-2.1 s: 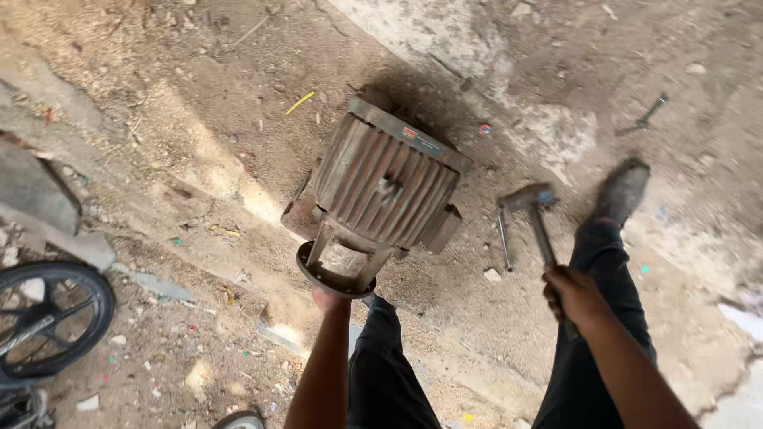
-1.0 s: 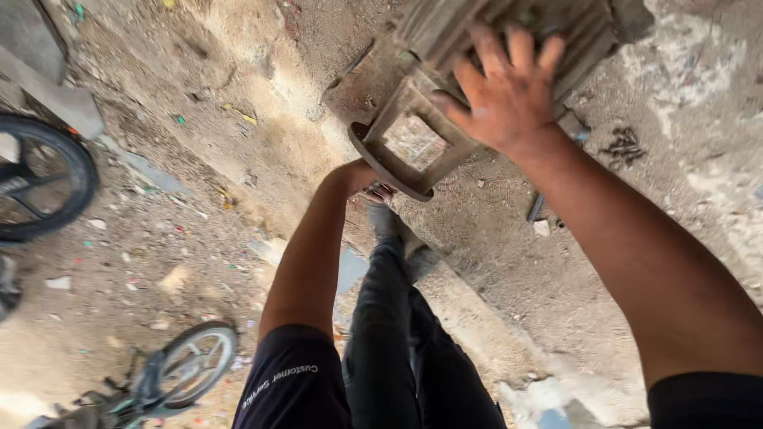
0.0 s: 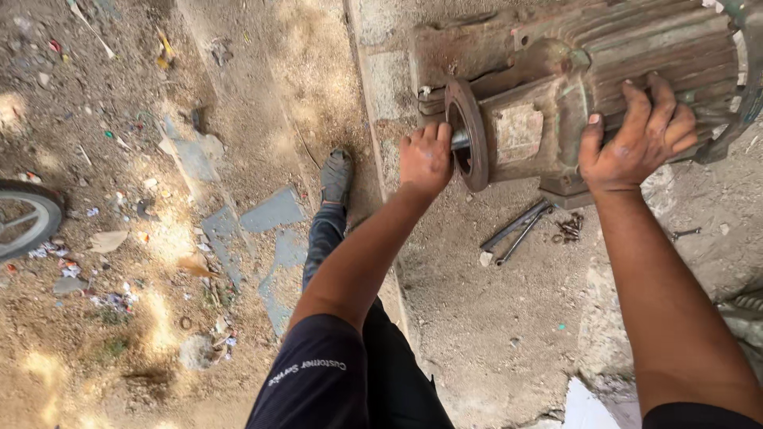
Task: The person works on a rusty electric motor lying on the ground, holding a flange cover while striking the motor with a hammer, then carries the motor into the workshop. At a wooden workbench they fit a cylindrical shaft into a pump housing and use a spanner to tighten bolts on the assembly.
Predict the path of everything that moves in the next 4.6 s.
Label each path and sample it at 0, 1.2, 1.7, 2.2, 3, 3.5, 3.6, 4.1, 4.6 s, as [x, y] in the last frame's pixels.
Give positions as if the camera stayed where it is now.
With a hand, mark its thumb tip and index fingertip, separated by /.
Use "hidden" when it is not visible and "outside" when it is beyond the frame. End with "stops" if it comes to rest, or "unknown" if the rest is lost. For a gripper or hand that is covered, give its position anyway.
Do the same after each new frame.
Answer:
left hand: [448, 145]/[446, 125] [473, 140]/[454, 146] [475, 125]/[463, 149] [476, 135]/[462, 143] [474, 126]/[465, 148] [465, 152]/[455, 125] [465, 150]/[457, 125] [470, 134]/[460, 141] [472, 144]/[465, 146]
right hand: [595, 120]/[626, 91] [606, 113]/[636, 81] stops

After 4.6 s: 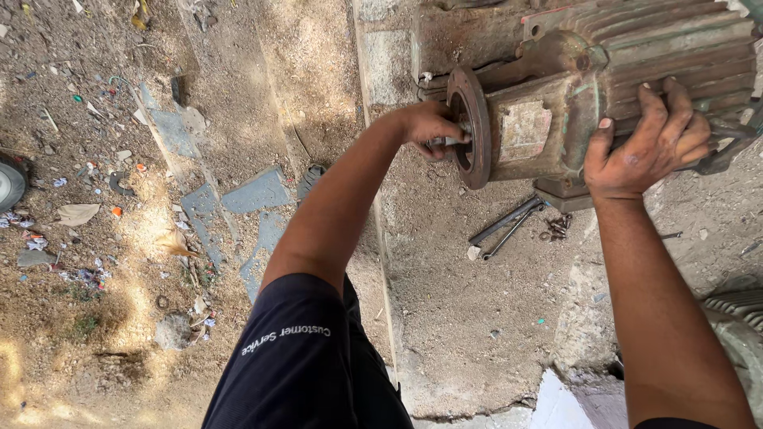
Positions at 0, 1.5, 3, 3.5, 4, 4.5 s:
steel motor shaft: [453, 139] [456, 137] [446, 143] [441, 147] [437, 151] [432, 155]
left hand: [469, 141]/[461, 142] [452, 166]/[446, 142] [452, 157]/[451, 127] [454, 147]/[441, 146] [466, 150]/[449, 134] [474, 152]/[464, 150]
right hand: [609, 121]/[641, 93] [601, 126]/[634, 96] [589, 128]/[619, 101] stops

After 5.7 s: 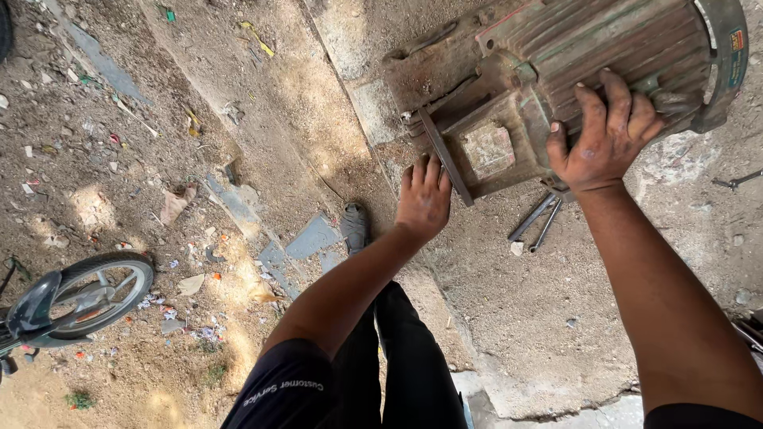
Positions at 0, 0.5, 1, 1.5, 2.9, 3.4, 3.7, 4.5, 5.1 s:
steel hammer with metal handle: [534, 212] [534, 212] [534, 212] [534, 212] [534, 212] [534, 212] [534, 212] [534, 212] [550, 191]
steel motor shaft: hidden [431, 172] [444, 179] [441, 172] [433, 178] [433, 178] [433, 178] [433, 178] hidden
left hand: [441, 191]/[445, 158] [467, 165]/[464, 168] [444, 174]/[437, 145] [444, 159]/[429, 147] [336, 303]/[341, 277] [386, 264]/[393, 246] [380, 265]/[388, 255] [406, 197]/[382, 159] [412, 169]/[378, 138]
right hand: [558, 124]/[581, 91] [559, 124]/[583, 86] [558, 125]/[580, 88] [551, 117]/[578, 74] unknown

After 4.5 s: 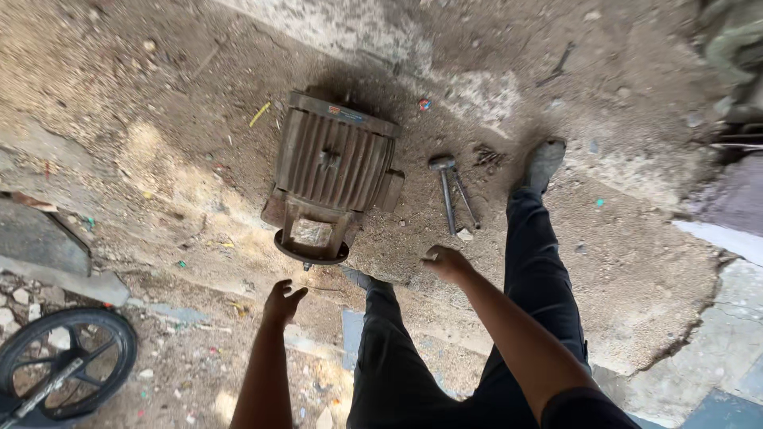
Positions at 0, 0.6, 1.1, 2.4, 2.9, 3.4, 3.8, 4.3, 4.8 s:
steel hammer with metal handle: [446, 186] [443, 181] [445, 163] [398, 72] [425, 47] [440, 112] [440, 119] [443, 128] [444, 127]
left hand: [315, 282]/[292, 270] [321, 258]/[300, 252] [332, 244]/[315, 236] [333, 240]/[323, 236] [334, 244]/[328, 238] [336, 244]/[325, 239] [340, 263]/[322, 251] [339, 251]/[313, 249] [338, 249]/[337, 243]
right hand: [409, 259]/[420, 248] [428, 197]/[448, 186] [442, 179]/[449, 174] [417, 70]/[421, 94] [436, 57]/[441, 78] [455, 119]/[459, 139] [450, 125]/[454, 145] [453, 133]/[456, 151] [454, 133]/[457, 151]

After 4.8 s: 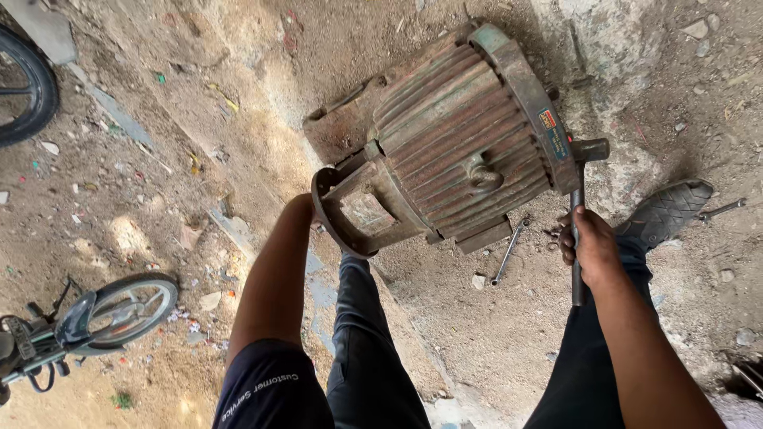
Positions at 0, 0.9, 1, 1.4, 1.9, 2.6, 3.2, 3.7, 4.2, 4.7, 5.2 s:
steel hammer with metal handle: [577, 193] [563, 205] [561, 205] [562, 205] [560, 204] [559, 208] [383, 198] [337, 159] [345, 155] stops
steel motor shaft: hidden hidden hidden hidden hidden hidden [363, 211] [369, 201] [385, 202] [378, 209] [383, 203]
left hand: [359, 216]/[360, 204] [351, 214]/[343, 199] [354, 220]/[340, 200] [353, 220]/[355, 210] [350, 230]/[336, 205] [353, 225]/[341, 205] [363, 187]/[370, 212] [376, 206]/[383, 205] [384, 212]/[373, 194] [379, 200]/[393, 205] [386, 216]/[374, 191]
right hand: [580, 207]/[562, 223] [563, 214]/[552, 228] [561, 214]/[551, 228] [562, 215]/[552, 229] [559, 217]/[549, 231] [558, 227]/[549, 241] [390, 235]/[395, 241] [336, 183]/[349, 189] [348, 183]/[361, 189] stops

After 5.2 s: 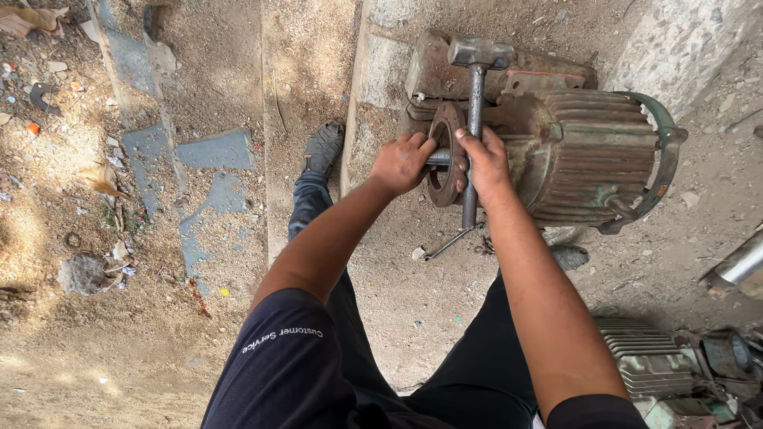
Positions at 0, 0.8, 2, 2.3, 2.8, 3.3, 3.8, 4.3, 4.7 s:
left hand: [434, 170]/[434, 142] [445, 161]/[433, 152] [445, 173]/[439, 153] [440, 173]/[438, 148] [436, 161]/[441, 140] [438, 173]/[429, 157] [438, 160]/[436, 145] [432, 176]/[434, 146] [424, 170]/[419, 166]
right hand: [461, 133]/[463, 142] [462, 132]/[462, 140] [463, 131]/[463, 138] [463, 130]/[464, 138] [464, 130]/[465, 138] [462, 131]/[464, 138] [463, 130]/[464, 138] [457, 127]/[459, 136] [443, 114]/[446, 125]

